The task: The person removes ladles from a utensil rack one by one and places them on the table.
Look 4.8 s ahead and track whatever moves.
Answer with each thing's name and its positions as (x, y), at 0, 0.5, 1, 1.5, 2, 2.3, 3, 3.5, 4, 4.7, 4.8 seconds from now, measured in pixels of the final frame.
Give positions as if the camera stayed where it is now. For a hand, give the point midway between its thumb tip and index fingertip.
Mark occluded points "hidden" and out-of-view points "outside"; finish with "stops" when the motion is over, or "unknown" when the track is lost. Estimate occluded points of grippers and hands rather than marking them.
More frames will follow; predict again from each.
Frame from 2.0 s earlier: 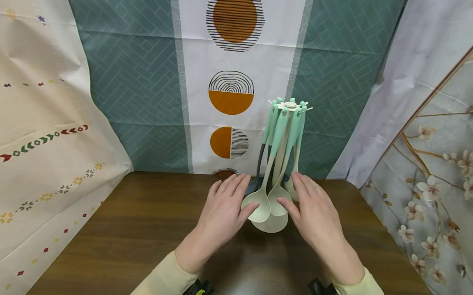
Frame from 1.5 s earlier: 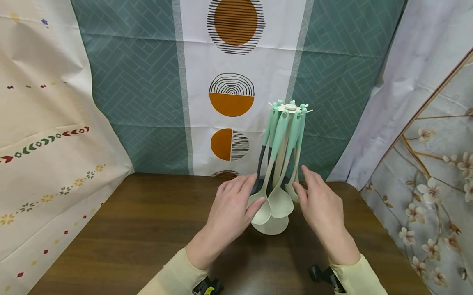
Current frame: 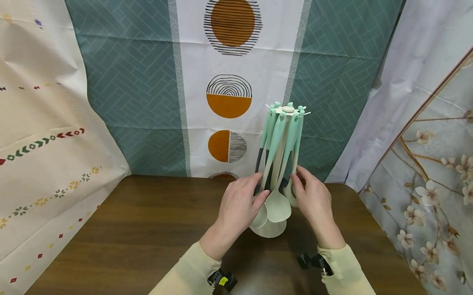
cream ladle with mint handle: (267, 172) (264, 172) (260, 171) (260, 172) (258, 171) (257, 170) (255, 168) (253, 168) (251, 166) (242, 169) (240, 171)
left hand: (264, 184) (262, 185) (258, 185) (258, 185) (257, 184) (255, 183) (253, 178) (250, 179) (249, 177) (240, 179) (239, 181)
right hand: (292, 171) (291, 176) (289, 181) (290, 176) (289, 180) (287, 182) (287, 176) stops

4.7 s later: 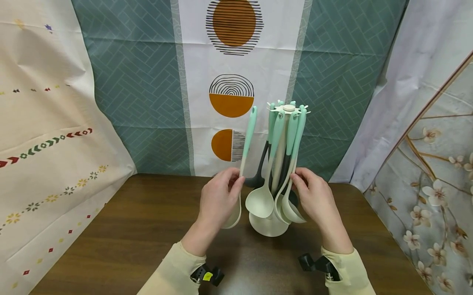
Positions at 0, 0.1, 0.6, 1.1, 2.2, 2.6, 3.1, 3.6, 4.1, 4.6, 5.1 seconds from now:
cream ladle with mint handle: (242, 167) (241, 169) (231, 178) (224, 181) (199, 190) (189, 193) (177, 193) (167, 195) (156, 198) (143, 203) (136, 205)
left hand: (241, 177) (240, 179) (231, 185) (222, 190) (196, 197) (187, 198) (174, 198) (164, 199) (153, 203) (140, 206) (132, 209)

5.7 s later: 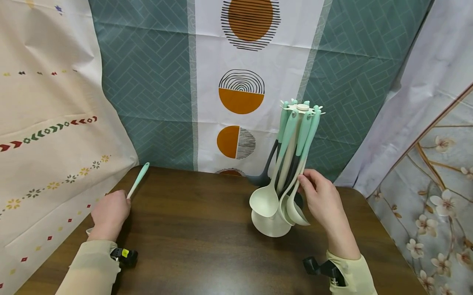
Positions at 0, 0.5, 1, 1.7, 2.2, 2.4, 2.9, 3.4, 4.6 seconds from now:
cream ladle with mint handle: (126, 200) (119, 202) (116, 204) (111, 206) stops
left hand: (122, 202) (115, 205) (111, 208) (103, 211) (103, 211) (104, 212) (109, 206) (120, 192) (154, 179)

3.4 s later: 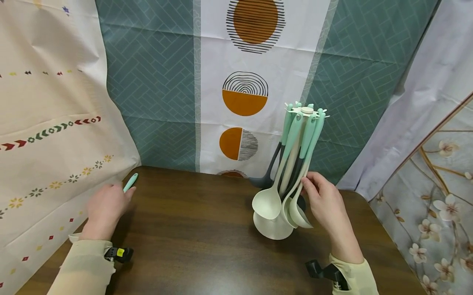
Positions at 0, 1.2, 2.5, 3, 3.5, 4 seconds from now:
left hand: (122, 193) (157, 179) (214, 173) (238, 176) (256, 178) (269, 178)

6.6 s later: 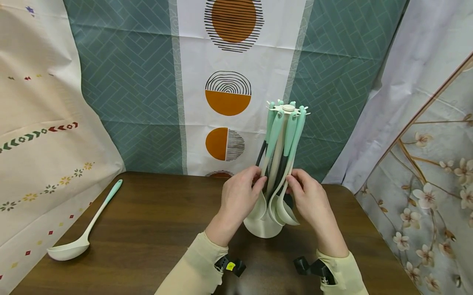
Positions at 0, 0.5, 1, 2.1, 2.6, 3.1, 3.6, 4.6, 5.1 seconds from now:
cream ladle with mint handle: (265, 168) (263, 167) (263, 166) (255, 167) (246, 167) (234, 171) (219, 176) (196, 183) (182, 189)
left hand: (262, 178) (260, 178) (260, 178) (252, 179) (243, 181) (230, 184) (215, 187) (192, 192) (177, 196)

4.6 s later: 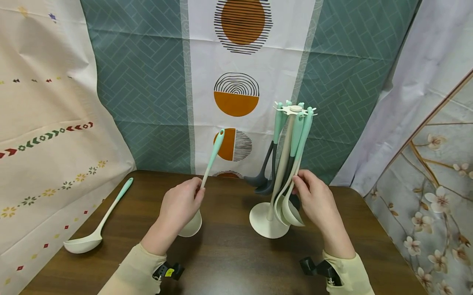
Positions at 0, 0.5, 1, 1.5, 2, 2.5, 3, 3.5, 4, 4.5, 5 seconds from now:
cream ladle with mint handle: (204, 182) (190, 187) (180, 190) (169, 192) (160, 195) (152, 198) (147, 199) (141, 202) (135, 206) (134, 208) (133, 210)
left hand: (200, 191) (186, 194) (176, 197) (164, 198) (156, 202) (147, 204) (140, 204) (134, 207) (129, 210) (128, 213) (128, 214)

